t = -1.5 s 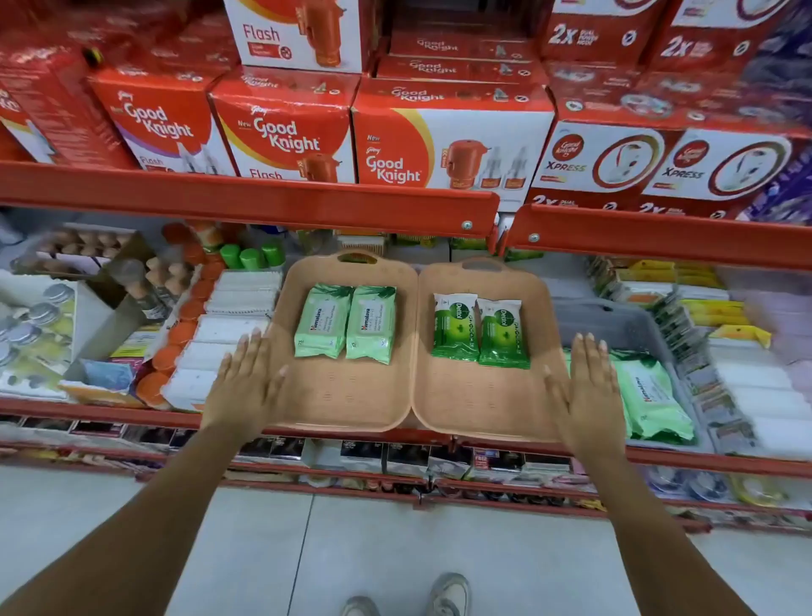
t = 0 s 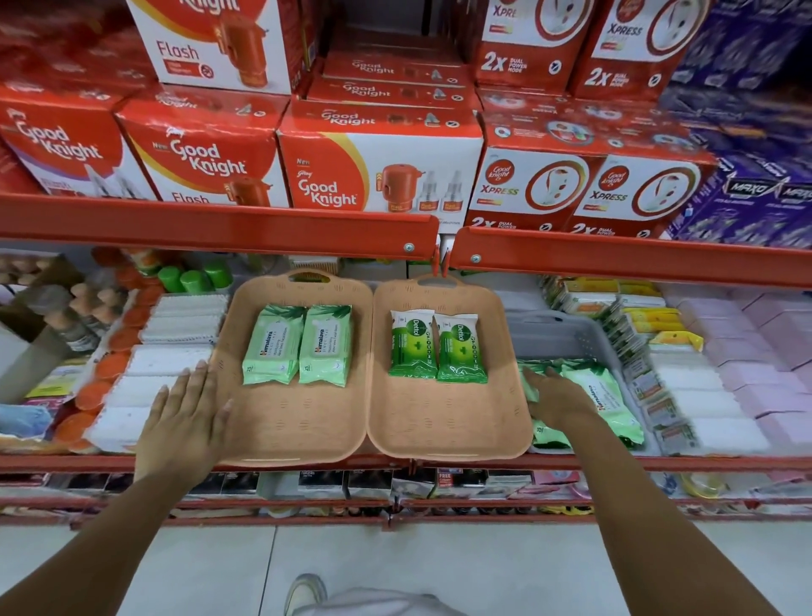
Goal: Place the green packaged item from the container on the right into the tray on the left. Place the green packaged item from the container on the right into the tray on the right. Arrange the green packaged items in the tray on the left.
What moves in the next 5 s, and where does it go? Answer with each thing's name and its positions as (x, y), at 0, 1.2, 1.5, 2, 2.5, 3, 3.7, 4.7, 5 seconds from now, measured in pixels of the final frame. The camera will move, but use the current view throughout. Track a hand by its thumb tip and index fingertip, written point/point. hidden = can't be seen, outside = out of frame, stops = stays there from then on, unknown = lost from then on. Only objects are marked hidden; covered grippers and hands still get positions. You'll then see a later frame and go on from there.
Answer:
light green Himalaya wipes pack: (548, 404) (273, 381) (268, 390) (274, 398) stops
light green Himalaya wipes pack: (605, 401) (605, 401) (605, 401) (605, 401) (588, 391) (543, 358) (314, 358) (319, 369) (319, 369)
right hand: (522, 406)/(526, 367) (265, 387)/(256, 355) (263, 412)/(251, 378) (439, 372)/(452, 341) (568, 395)/(591, 374) (533, 367)/(541, 345) (298, 380)/(305, 347) (529, 409)/(540, 390) (527, 407)/(535, 379)

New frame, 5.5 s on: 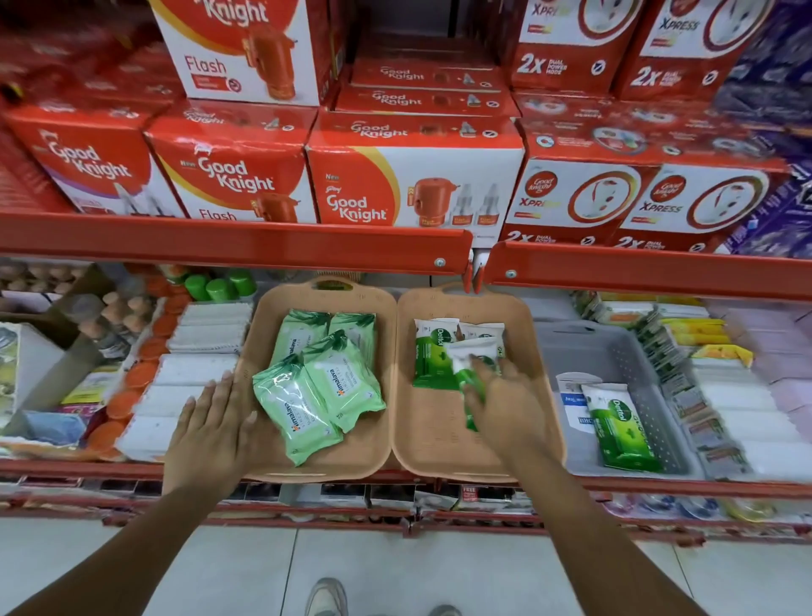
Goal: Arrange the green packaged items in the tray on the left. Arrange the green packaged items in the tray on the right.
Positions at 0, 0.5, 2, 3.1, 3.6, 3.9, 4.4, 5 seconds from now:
light green Himalaya wipes pack: (296, 409) (296, 409) (296, 409) (290, 422) (293, 425) (290, 425) (294, 429) (267, 418)
light green Himalaya wipes pack: (343, 380) (343, 380) (343, 380) (338, 414) (342, 422) (342, 423) (341, 427) (344, 420)
green and white Dettol wipes pack: (476, 378) (432, 407) stops
green and white Dettol wipes pack: (620, 427) (620, 427) (486, 404) (469, 399) stops
left hand: (248, 414)/(230, 380) (248, 414)/(231, 381) (256, 412)/(235, 374) (300, 398)/(304, 366) (308, 398)/(305, 368) (306, 386)/(304, 358) (304, 372)/(294, 341) (321, 367)/(313, 340)
right hand: (468, 381)/(474, 352) (430, 397)/(446, 370) (413, 378)/(421, 352) (316, 402)/(337, 369) (321, 396)/(339, 379) (329, 376)/(337, 373) (320, 373)/(329, 340) (349, 365)/(351, 340)

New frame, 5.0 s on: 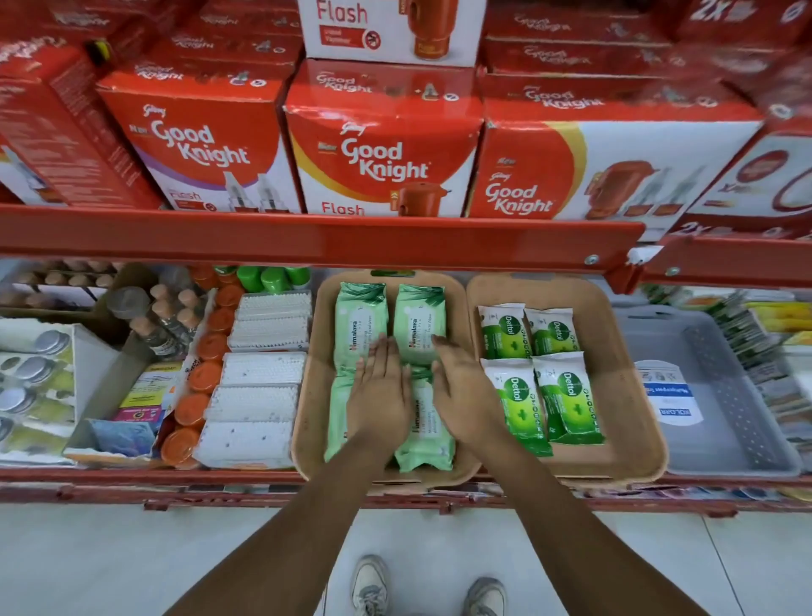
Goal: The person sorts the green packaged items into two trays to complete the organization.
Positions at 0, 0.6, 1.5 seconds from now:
light green Himalaya wipes pack: (348, 419) (364, 422) (364, 422)
green and white Dettol wipes pack: (518, 405) (515, 405) (557, 428)
green and white Dettol wipes pack: (568, 398) (575, 398) (608, 427)
left hand: (404, 364)/(389, 333) (541, 387)/(527, 354) (583, 390)/(562, 346)
right hand: (437, 363)/(433, 334) (558, 381)/(556, 346) (591, 391)/(590, 348)

